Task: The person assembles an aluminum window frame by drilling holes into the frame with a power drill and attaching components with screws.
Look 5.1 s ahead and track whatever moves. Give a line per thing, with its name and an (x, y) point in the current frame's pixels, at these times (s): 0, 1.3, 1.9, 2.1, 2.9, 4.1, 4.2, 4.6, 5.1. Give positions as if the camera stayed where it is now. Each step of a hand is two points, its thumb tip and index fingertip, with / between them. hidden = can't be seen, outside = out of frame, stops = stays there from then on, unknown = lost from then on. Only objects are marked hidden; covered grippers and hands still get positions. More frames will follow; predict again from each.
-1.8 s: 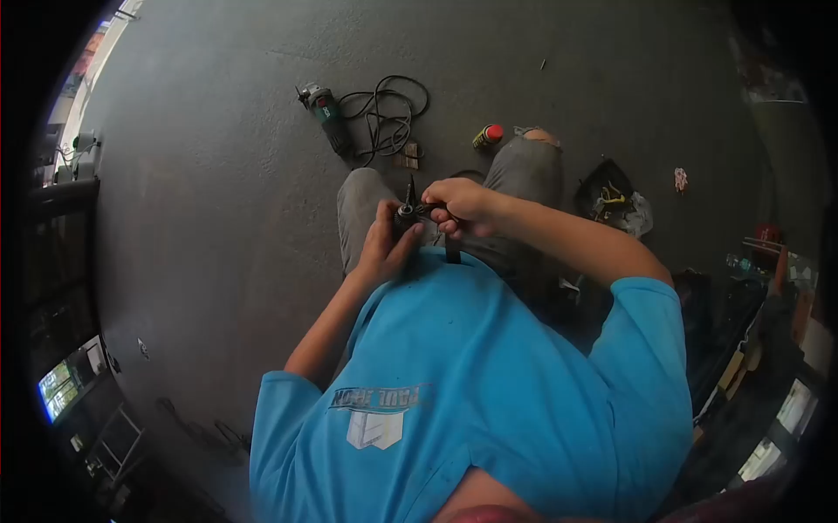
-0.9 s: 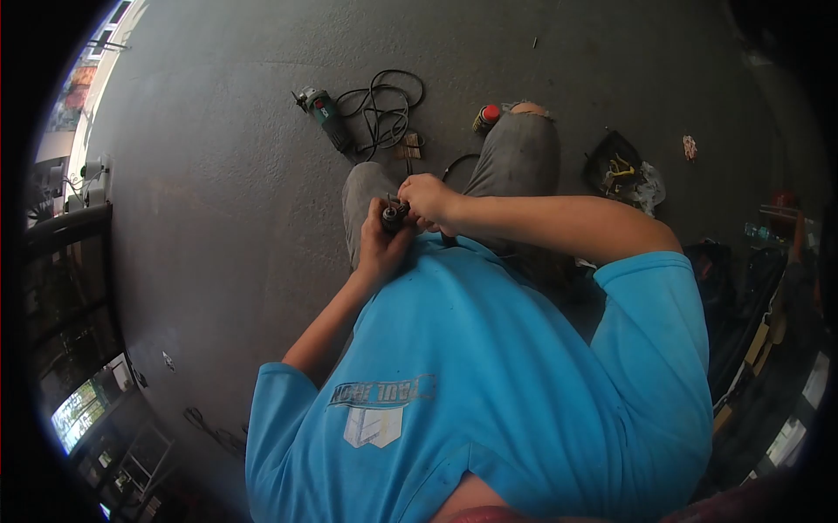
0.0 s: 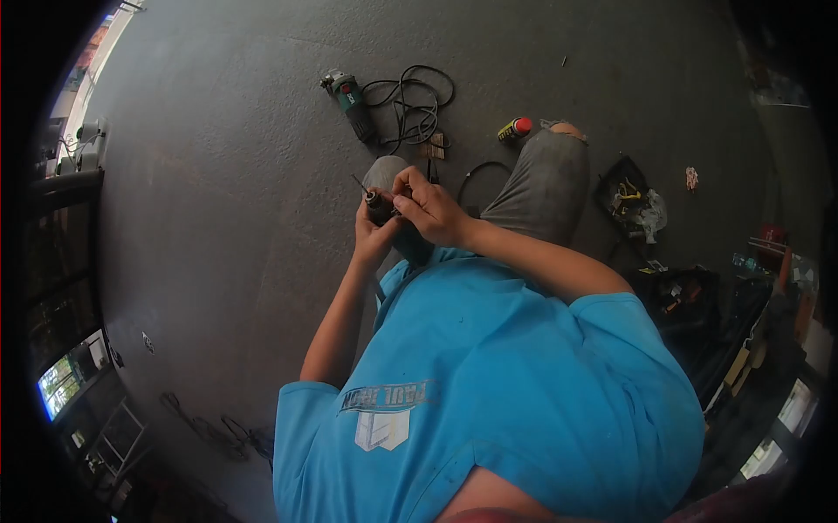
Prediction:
green power drill: (407, 239) (457, 232) (454, 218) (448, 215) (440, 211) (444, 222) (449, 221) (454, 225) (436, 226)
drill chuck key: (397, 209) (471, 213) (480, 206) hidden hidden (449, 199) (453, 202) (455, 210) hidden
thin silver drill bit: (360, 184) (449, 206) hidden hidden hidden (442, 194) (447, 196) (426, 191) (401, 185)
left hand: (402, 217)/(395, 203) (467, 234)/(456, 213) (469, 234)/(455, 207) (466, 231)/(443, 210) (446, 222)/(439, 199) (456, 226)/(445, 204) (460, 230)/(449, 206) (466, 241)/(455, 216) (420, 214)/(427, 204)
right hand: (398, 199)/(400, 190) (472, 206)/(475, 214) (477, 197)/(477, 196) (472, 191)/(468, 191) (442, 188)/(438, 192) (450, 190)/(439, 189) (448, 190)/(436, 190) (450, 203)/(438, 207) (428, 167)/(415, 160)

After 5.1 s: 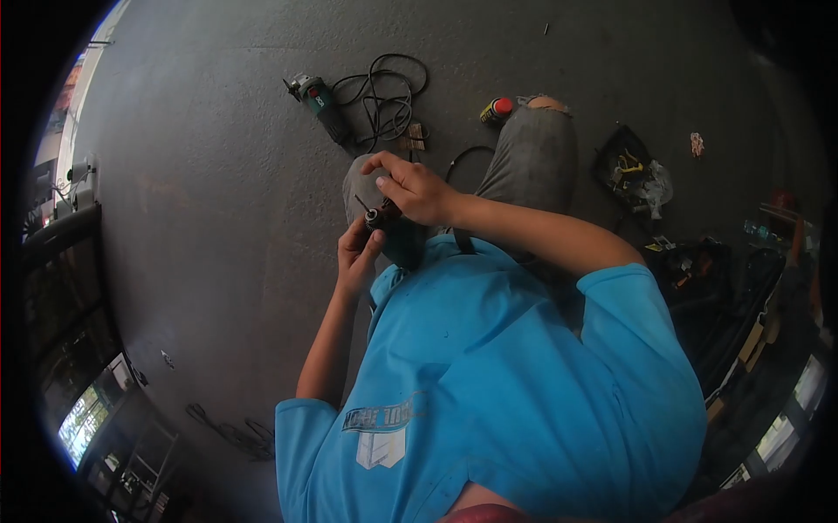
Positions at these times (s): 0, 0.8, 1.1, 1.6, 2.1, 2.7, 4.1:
green power drill: (401, 243) (410, 234) (413, 239) (435, 238) (424, 225) (442, 212) (415, 232)
drill chuck key: hidden hidden hidden (620, 121) (603, 156) (601, 149) (601, 149)
thin silver drill bit: (361, 203) (388, 187) (368, 194) (638, 109) (587, 163) stops
left hand: (381, 234)/(390, 221) (416, 224)/(402, 197) (403, 226)/(395, 198) (428, 224)/(420, 217) (396, 187)/(391, 193) (416, 176)/(413, 180) (427, 202)/(423, 196)
right hand: (384, 183)/(371, 175) (406, 177)/(393, 164) (413, 187)/(401, 180) (636, 113)/(620, 113) (601, 167)/(596, 170) (611, 170)/(610, 171) (398, 176)/(395, 175)

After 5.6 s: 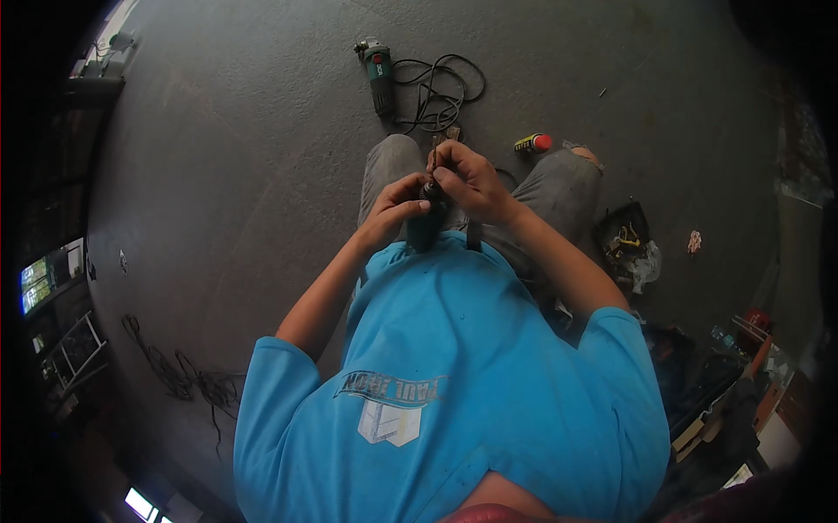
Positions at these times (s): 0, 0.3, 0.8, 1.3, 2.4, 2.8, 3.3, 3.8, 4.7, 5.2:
green power drill: (424, 226) (427, 227) (430, 225) (432, 227) (468, 224) (460, 224) (454, 226) (447, 223) (440, 224) (438, 225)
dark twist drill bit: (433, 154) (440, 155) (438, 157) (435, 165) (488, 157) (488, 157) (461, 162) (460, 166) (442, 156) (443, 156)
left hand: (432, 205)/(433, 185) (426, 207)/(435, 191) (439, 209)/(435, 191) (443, 206)/(438, 191) (475, 213)/(465, 189) (472, 211)/(460, 190) (480, 211)/(475, 179) (468, 204)/(465, 190) (449, 199)/(442, 178) (449, 198)/(455, 182)
right hand: (441, 175)/(436, 171) (442, 179)/(440, 176) (446, 182)/(443, 172) (443, 183)/(441, 172) (491, 179)/(482, 172) (489, 177)/(485, 174) (473, 180)/(467, 174) (466, 186)/(461, 170) (451, 158)/(442, 152) (450, 159)/(442, 153)

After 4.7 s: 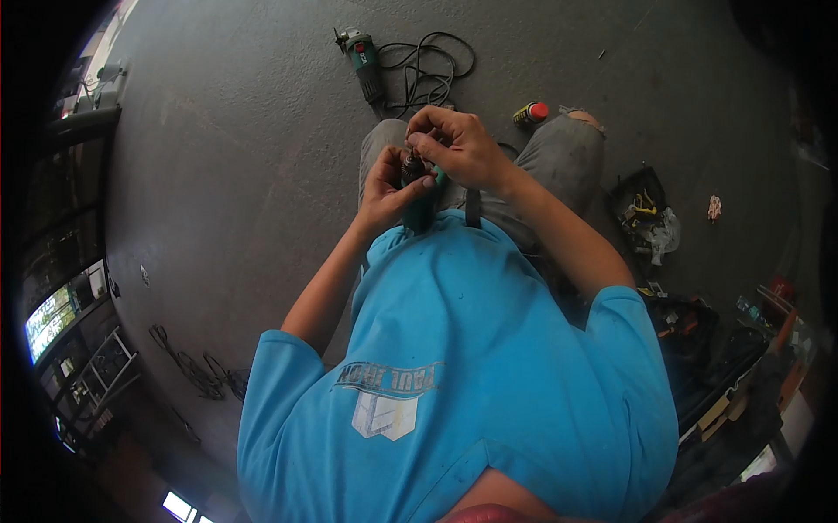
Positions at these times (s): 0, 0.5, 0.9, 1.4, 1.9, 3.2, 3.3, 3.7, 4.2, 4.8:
green power drill: (420, 209) (420, 210) (419, 210) (416, 212) (398, 170) (421, 176) (423, 178) (432, 175) (431, 184) (439, 192)
dark twist drill bit: (409, 140) (410, 139) (408, 140) (403, 143) (320, 110) (365, 95) (369, 96) (383, 90) (359, 105) (386, 132)
left hand: (427, 182)/(419, 161) (427, 181)/(433, 164) (442, 176)/(443, 165) (428, 178)/(431, 175) (358, 113)/(361, 128) (410, 109)/(401, 125) (413, 108)/(405, 124) (426, 111)/(422, 122) (401, 132)/(390, 144) (429, 164)/(415, 171)
right hand: (417, 140)/(410, 135) (417, 141)/(410, 136) (414, 137)/(410, 132) (413, 145)/(406, 137) (433, 197)/(414, 143) (438, 190)/(441, 163) (442, 191)/(442, 167) (442, 189)/(446, 156) (566, 174)/(576, 147) (611, 188)/(613, 191)

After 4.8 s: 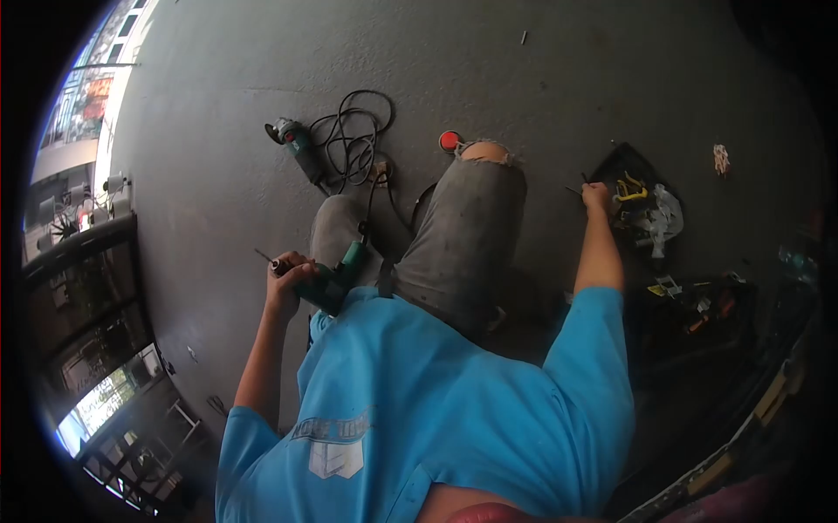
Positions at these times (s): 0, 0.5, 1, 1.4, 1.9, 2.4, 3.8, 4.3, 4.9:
green power drill: (326, 286) (332, 287) (319, 291) (306, 302) (301, 304) (303, 294) (356, 286) (323, 302) (312, 313)
drill chuck key: (585, 180) (568, 170) (530, 149) (258, 292) (260, 299) (258, 295) (358, 258) (304, 286) (302, 276)
dark twist drill bit: (263, 256) (266, 255) (269, 252) (270, 262) (273, 263) (277, 254) hidden (304, 258) hidden
left hand: (308, 267)/(301, 275) (309, 266)/(303, 272) (309, 266)/(305, 272) (297, 286)/(297, 278) (297, 291)/(295, 277) (296, 288)/(285, 266) (366, 305)/(367, 280) (316, 294)/(314, 276) (302, 293)/(301, 280)
right hand: (584, 184)/(589, 186) (583, 193)/(593, 184) (528, 157)/(529, 149) (291, 280)/(284, 274) (289, 289)/(280, 285) (287, 299)/(271, 280) (349, 265)/(368, 234) (331, 275)/(323, 265) (315, 273)/(305, 258)

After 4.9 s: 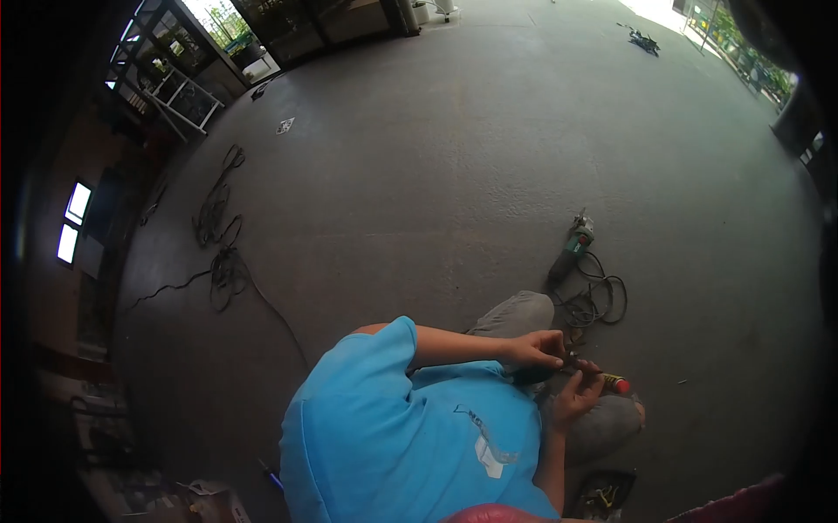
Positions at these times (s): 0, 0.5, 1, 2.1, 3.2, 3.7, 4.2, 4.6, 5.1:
green power drill: (534, 373) (551, 379) (551, 386) (554, 403) (559, 385) (559, 385) hidden hidden hidden
drill chuck key: (580, 367) (580, 373) hidden (613, 375) hidden hidden hidden hidden hidden
left hand: (559, 366)/(560, 356) (550, 394)/(563, 364) (541, 402)/(554, 387) (565, 397)/(570, 389) (578, 369)/(571, 362) (374, 261)/(360, 263) (293, 98)/(289, 118) (318, 88)/(311, 101) (363, 11)/(358, 14)
right hand: (580, 374)/(590, 363) (568, 364)/(592, 359) (569, 376)/(585, 370) (587, 380)/(605, 365) (491, 492)/(491, 492) (633, 490)/(630, 487) (606, 181)/(599, 191) (609, 105)/(610, 112) outside

